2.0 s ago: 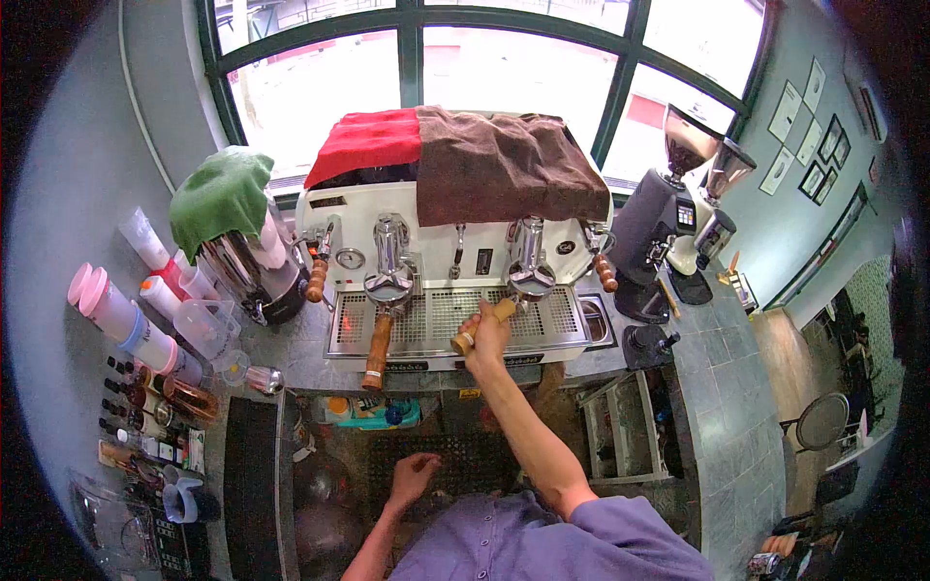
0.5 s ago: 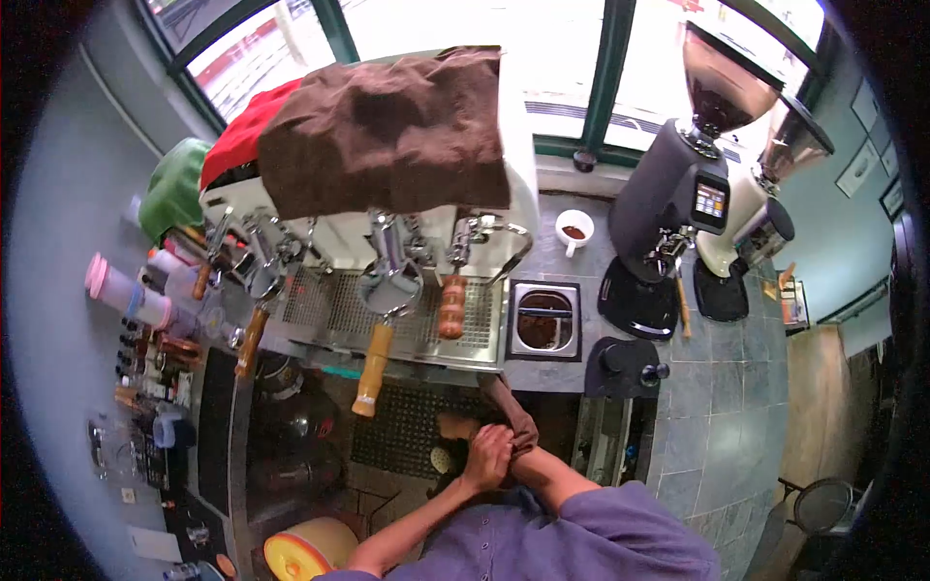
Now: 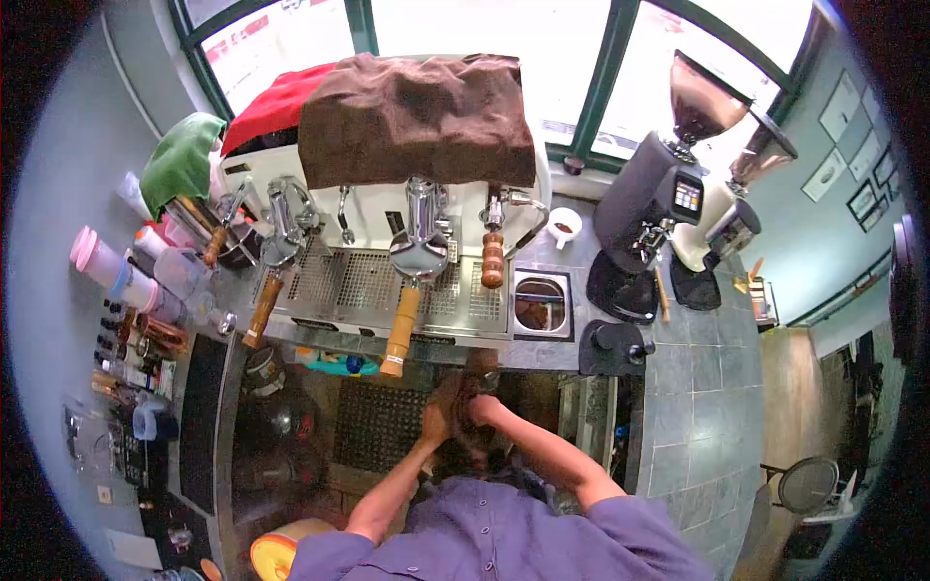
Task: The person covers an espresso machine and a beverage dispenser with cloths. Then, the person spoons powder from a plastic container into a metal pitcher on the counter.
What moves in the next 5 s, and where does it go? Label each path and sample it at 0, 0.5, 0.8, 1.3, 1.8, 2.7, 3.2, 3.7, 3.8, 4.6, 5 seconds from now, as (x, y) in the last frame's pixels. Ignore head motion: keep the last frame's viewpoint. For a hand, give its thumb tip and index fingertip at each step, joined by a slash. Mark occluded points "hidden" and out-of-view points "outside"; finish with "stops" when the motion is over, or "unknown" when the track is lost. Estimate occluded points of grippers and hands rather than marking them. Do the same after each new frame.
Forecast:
brown hand towel: (468, 410) (471, 408) (453, 406) (452, 389) (469, 373) hidden hidden hidden hidden hidden hidden
green cloth: (180, 163) (180, 163) (180, 163) (180, 163) (180, 163) (180, 163) (176, 164) (157, 154) (156, 150) (158, 377) (125, 395)
left hand: (461, 407)/(463, 399) (466, 419)/(469, 403) (462, 411)/(463, 395) (441, 406)/(445, 402) (459, 407)/(455, 396) (165, 267)/(161, 268) (147, 223)/(144, 218) (103, 191)/(104, 187) (98, 183)/(100, 180) (113, 406)/(107, 407) (92, 448)/(88, 444)
right hand: (474, 420)/(474, 418) (463, 429)/(465, 422) (457, 410)/(457, 409) (453, 392)/(436, 392) (458, 390)/(448, 394) (172, 372)/(170, 367) (190, 200)/(197, 182) (168, 139)/(176, 137) (162, 120)/(171, 117) (158, 329)/(160, 314) (118, 342)/(118, 330)

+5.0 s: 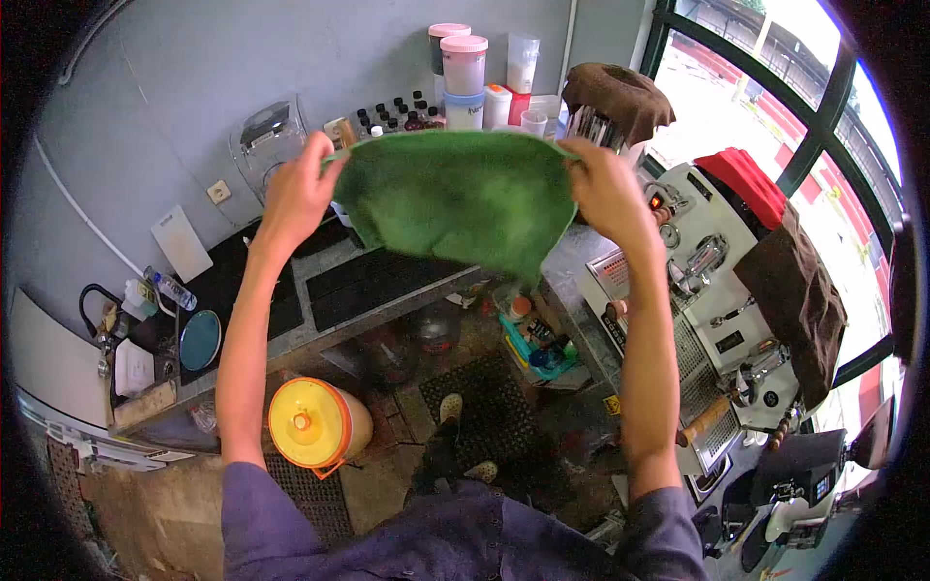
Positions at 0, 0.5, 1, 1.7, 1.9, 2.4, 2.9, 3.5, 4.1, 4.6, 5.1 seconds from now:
green cloth: (458, 196) (458, 434) (447, 464) (576, 382) (574, 310) (492, 190) (532, 187) (574, 186) (651, 166) (734, 140) (781, 143)
red cloth: (745, 182) (745, 182) (745, 182) (745, 182) (745, 182) (743, 170) (826, 286) (807, 290) hidden hidden hidden
large dark brown cloth: (796, 298) (796, 298) (796, 298) (796, 298) (796, 298) (796, 298) (796, 298) (788, 297) (827, 334) stops
left hand: (340, 174)/(337, 164) (393, 403)/(405, 400) (403, 433)/(399, 434) (508, 307)/(506, 301) (546, 241)/(535, 236) (512, 155)/(507, 160) (532, 144)/(531, 143) (601, 148)/(598, 145) (694, 123)/(694, 119) (728, 25)/(723, 29) (749, 37)/(750, 41)
right hand: (564, 176)/(566, 167) (521, 414)/(508, 405) (522, 450)/(514, 441) (687, 433)/(678, 419) (769, 259)/(771, 251) (780, 196)/(781, 192) (882, 262)/(879, 270) (799, 247)/(800, 252) (793, 212)/(797, 188) (783, 228)/(787, 213) unknown

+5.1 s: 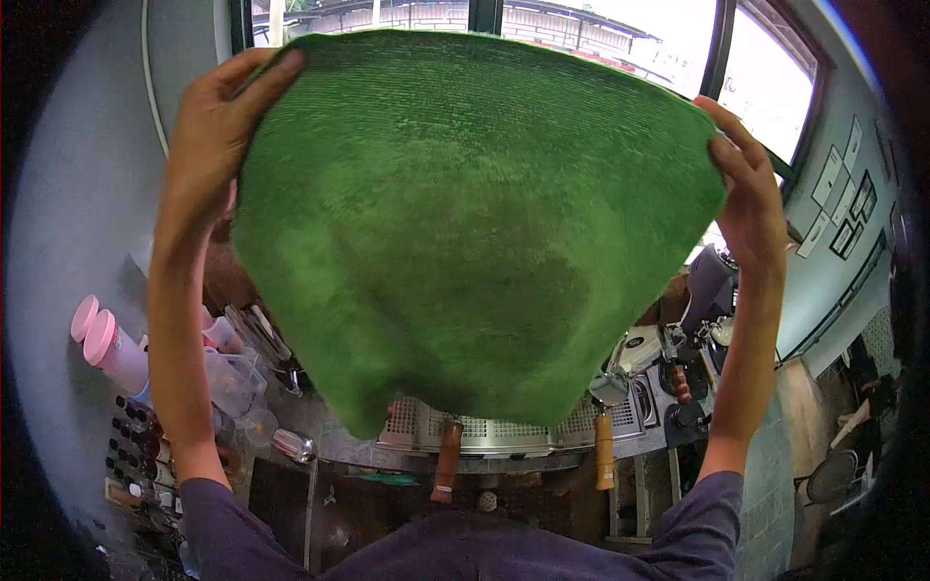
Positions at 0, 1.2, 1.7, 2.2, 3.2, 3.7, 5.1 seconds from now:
brown cloth: (222, 273) (222, 273) (222, 273) (228, 250) (148, 351) outside outside
left hand: (297, 60)/(309, 61) (399, 134)/(385, 129) (230, 270)/(214, 268) (210, 304)/(203, 292) (40, 285)/(41, 302) unknown
right hand: (723, 140)/(698, 102) (528, 149)/(528, 132) (345, 243)/(344, 237) (256, 291)/(263, 287) (155, 288)/(173, 268) (230, 537)/(250, 510) outside

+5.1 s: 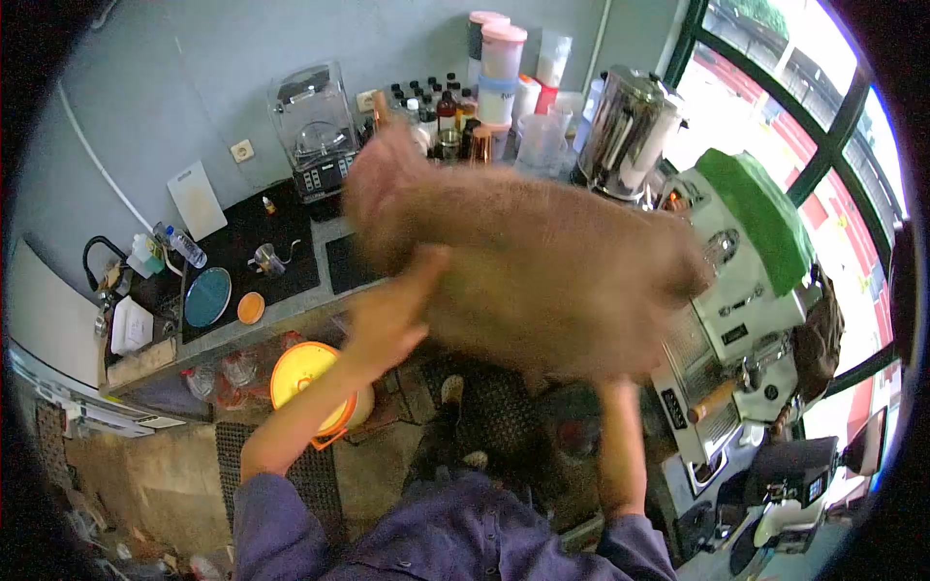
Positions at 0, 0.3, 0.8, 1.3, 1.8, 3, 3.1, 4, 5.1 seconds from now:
brown cloth: (530, 269) (482, 408) (611, 164) (634, 72) (637, 106) (645, 102) stops
left hand: (417, 324)/(427, 291) (409, 401)/(414, 401) (520, 90)/(534, 70) (595, 3)/outside (644, 65)/(641, 63) (742, 132)/(747, 122) (757, 166)/(759, 150) (725, 159)/(710, 164) (711, 148)/(712, 145)
right hand: (608, 320)/(611, 285) (561, 413)/(548, 398) (727, 196)/(723, 170) (716, 63)/(715, 55) (668, 74)/(673, 82) (768, 151)/(788, 169) (780, 180)/(800, 203) (782, 213)/(796, 221) (808, 258)/(810, 268)

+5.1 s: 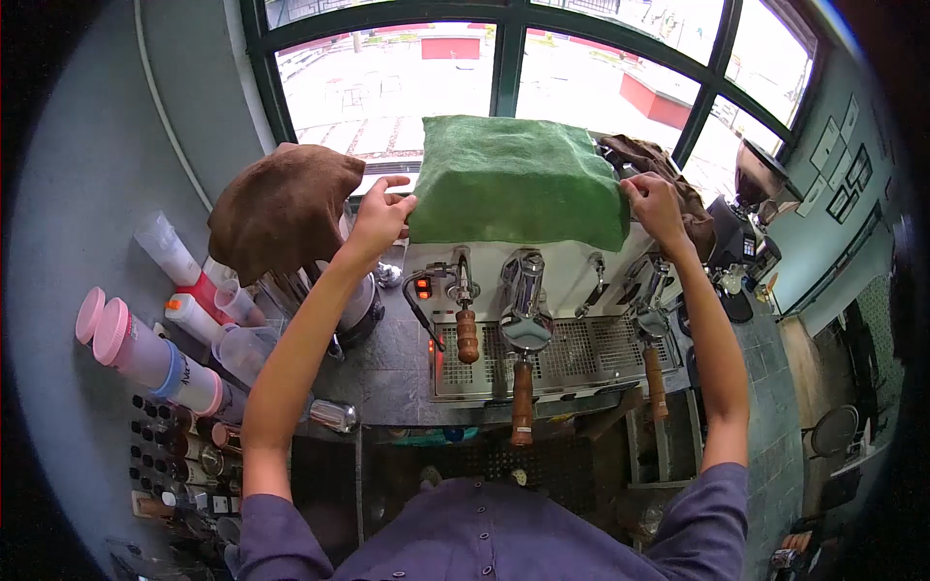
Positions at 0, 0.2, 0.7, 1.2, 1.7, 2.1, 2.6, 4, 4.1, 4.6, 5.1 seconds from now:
left hand: (414, 198)/(407, 184) (417, 209)/(407, 190) (405, 227)/(401, 201) (441, 174)/(427, 144) (517, 160)/(471, 135) (511, 121)/(471, 114) (499, 110)/(462, 96) unknown
right hand: (625, 182)/(629, 183) (636, 186)/(642, 194) (630, 231)/(636, 234) (621, 185)/(625, 184) (551, 162)/(578, 155) (510, 121)/(541, 112) (538, 93)/(559, 91) outside outside unknown

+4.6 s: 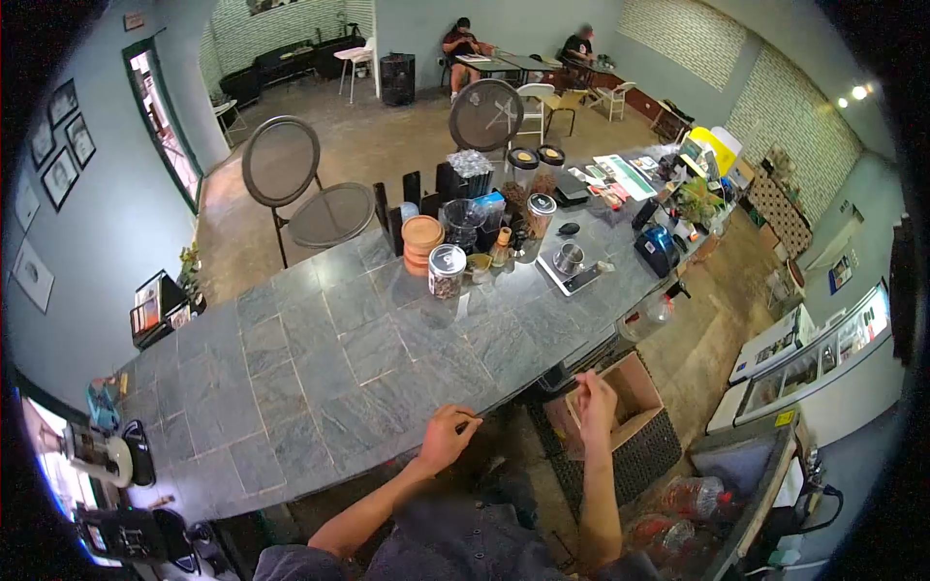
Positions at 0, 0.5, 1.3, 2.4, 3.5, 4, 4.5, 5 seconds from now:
small metal pitcher: (568, 260) (568, 260) (372, 352) (351, 327) outside hidden hidden hidden
left hand: (477, 424)/(474, 422) (481, 366)/(471, 351) (376, 388)/(357, 366) (370, 351)/(339, 328) outside unknown
right hand: (593, 372)/(581, 379) (569, 260)/(589, 234) (380, 368)/(366, 327) (441, 361)/(444, 337) outside unknown

